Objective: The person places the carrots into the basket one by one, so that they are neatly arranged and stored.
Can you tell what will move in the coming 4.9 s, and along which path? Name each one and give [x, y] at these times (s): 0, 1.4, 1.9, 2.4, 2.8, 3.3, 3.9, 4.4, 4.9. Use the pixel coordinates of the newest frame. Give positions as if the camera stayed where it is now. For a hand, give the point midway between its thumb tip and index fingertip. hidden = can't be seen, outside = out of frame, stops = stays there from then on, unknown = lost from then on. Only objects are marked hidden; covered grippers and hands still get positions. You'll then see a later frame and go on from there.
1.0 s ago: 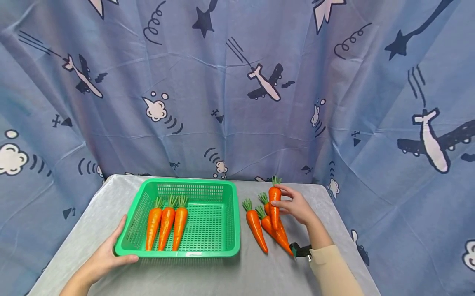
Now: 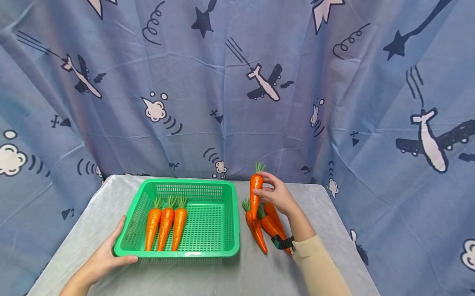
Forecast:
orange carrot with green top: [255, 194] [204, 197] [194, 207] [190, 216] [191, 222] [191, 225] stops
right hand: [262, 181] [210, 185] [200, 195] [197, 204] [196, 210] [196, 215] [195, 217] [199, 210] [209, 197]

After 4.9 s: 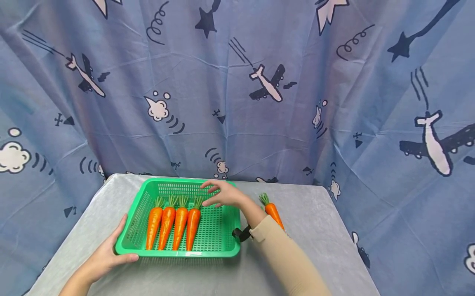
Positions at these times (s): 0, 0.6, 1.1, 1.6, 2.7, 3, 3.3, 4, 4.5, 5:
orange carrot with green top: [275, 217] [275, 217] [275, 217] [276, 218] [280, 206] [275, 200] [266, 193] [239, 189] [218, 196] [207, 208]
right hand: [210, 197] [242, 190] [270, 196] [278, 208] [286, 194] [282, 188] [274, 182] [246, 176] [225, 185] [214, 197]

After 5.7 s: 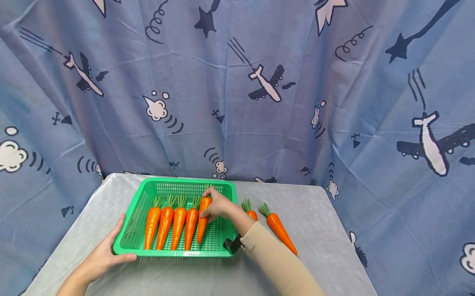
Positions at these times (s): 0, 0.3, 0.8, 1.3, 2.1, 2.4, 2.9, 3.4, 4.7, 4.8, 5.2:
orange carrot with green top: [203, 217] [202, 222] [203, 227] stops
orange carrot with green top: [281, 231] [281, 231] [281, 231] [281, 231] [281, 231] [281, 231] [281, 231] [281, 231] [261, 213] [256, 211] [244, 209]
right hand: [210, 207] [209, 211] [211, 216] [210, 215] [219, 191] [230, 186] [255, 191] [276, 211] [266, 200] [262, 198] [249, 195]

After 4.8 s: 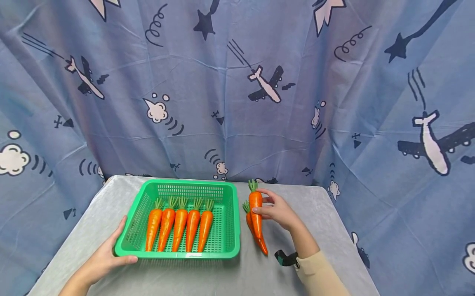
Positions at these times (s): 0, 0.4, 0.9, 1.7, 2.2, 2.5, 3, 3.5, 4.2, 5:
orange carrot with green top: [256, 211] [244, 210] [233, 211] [232, 215] [225, 220] [224, 225] stops
orange carrot with green top: [255, 232] [255, 232] [255, 232] [255, 232] [255, 232] [255, 232] [255, 232] [255, 232] [257, 232] [247, 207]
right hand: [262, 199] [249, 196] [238, 197] [237, 201] [236, 202] [237, 203] [244, 199] [258, 204] [258, 221] [252, 194]

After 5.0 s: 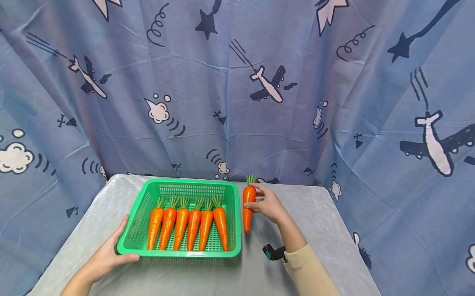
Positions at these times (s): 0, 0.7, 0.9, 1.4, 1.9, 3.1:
orange carrot with green top: [249, 206] [193, 197] [183, 201] [175, 216] [175, 225] [175, 225]
right hand: [253, 193] [199, 184] [189, 189] [181, 203] [183, 210] [216, 184]

